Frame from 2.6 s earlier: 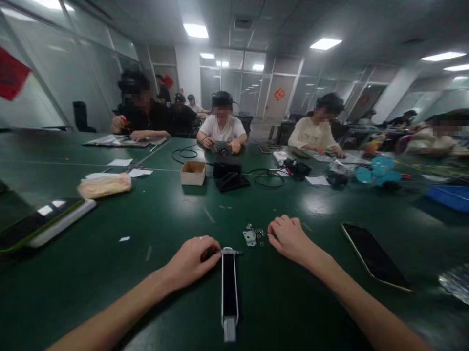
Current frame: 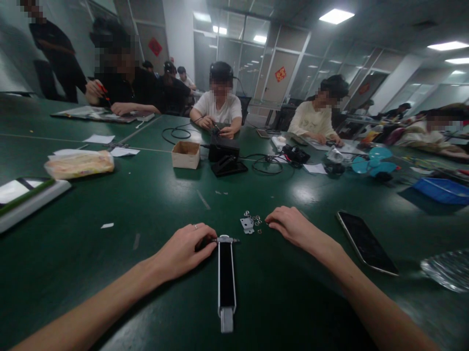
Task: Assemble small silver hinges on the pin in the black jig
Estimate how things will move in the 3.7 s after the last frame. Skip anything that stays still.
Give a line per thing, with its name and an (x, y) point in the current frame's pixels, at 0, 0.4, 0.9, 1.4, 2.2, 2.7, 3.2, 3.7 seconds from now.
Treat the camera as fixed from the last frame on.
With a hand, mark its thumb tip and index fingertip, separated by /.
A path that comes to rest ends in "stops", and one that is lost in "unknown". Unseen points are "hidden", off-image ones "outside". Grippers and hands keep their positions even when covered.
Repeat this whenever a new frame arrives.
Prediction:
left hand: (215, 245)/(217, 242) (214, 245)/(216, 243) (213, 244)/(213, 239) (227, 266)/(224, 265) (217, 253)/(225, 250) (204, 239)/(205, 238) (207, 243)/(210, 242) (208, 244)/(212, 241)
right hand: (271, 224)/(265, 225) (271, 226)/(271, 230) (263, 220)/(258, 218) (236, 265)/(226, 269) (239, 257)/(229, 257) (242, 240)/(238, 240) (239, 244)/(236, 243) (239, 243)/(236, 243)

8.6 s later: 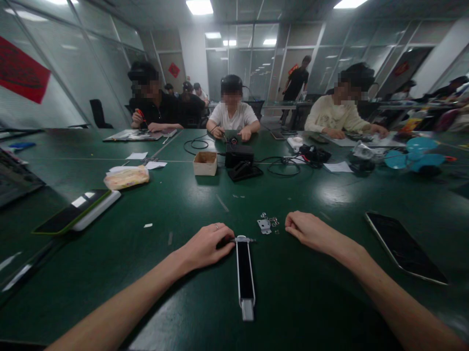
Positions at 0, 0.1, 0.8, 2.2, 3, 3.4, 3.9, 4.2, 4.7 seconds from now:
right hand: (288, 227)/(288, 230) (286, 227)/(286, 230) (258, 241)/(253, 240) (255, 247)/(252, 240) (255, 245)/(249, 240) (255, 244)/(251, 240) (253, 245)/(248, 240) stops

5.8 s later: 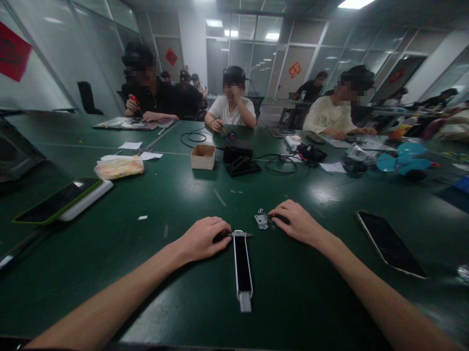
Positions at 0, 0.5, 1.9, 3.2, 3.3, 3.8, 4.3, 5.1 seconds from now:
right hand: (275, 218)/(268, 216) (275, 212)/(272, 214) (259, 234)/(253, 236) (255, 230)/(253, 232) (255, 230)/(254, 232) (253, 236)/(250, 235) stops

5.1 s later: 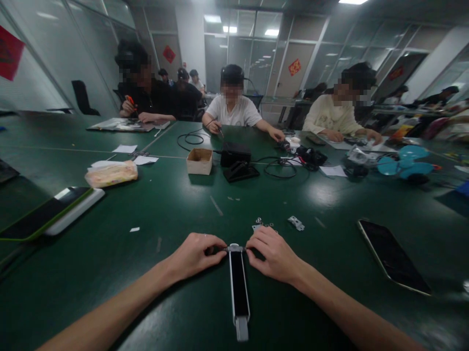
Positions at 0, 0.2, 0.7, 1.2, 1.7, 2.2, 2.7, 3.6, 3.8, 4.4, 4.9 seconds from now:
right hand: (250, 249)/(247, 250) (250, 248)/(247, 250) (250, 249)/(247, 253) (249, 249)/(247, 252) (249, 248)/(246, 249) (262, 237)/(259, 232) (289, 225)/(284, 223) (275, 226)/(276, 229) (277, 228)/(279, 231) (276, 228)/(273, 227) (252, 242)/(244, 242)

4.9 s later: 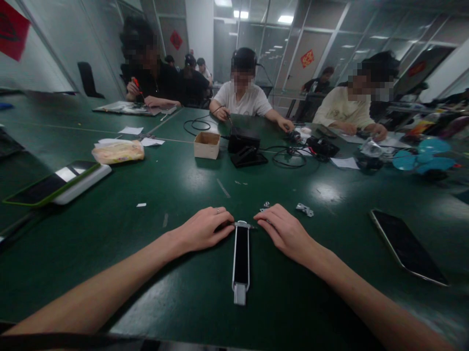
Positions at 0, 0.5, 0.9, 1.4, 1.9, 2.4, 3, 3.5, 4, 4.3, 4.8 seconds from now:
right hand: (260, 221)/(252, 221) (260, 227)/(251, 226) (259, 228)/(251, 226) (257, 230)/(251, 228) stops

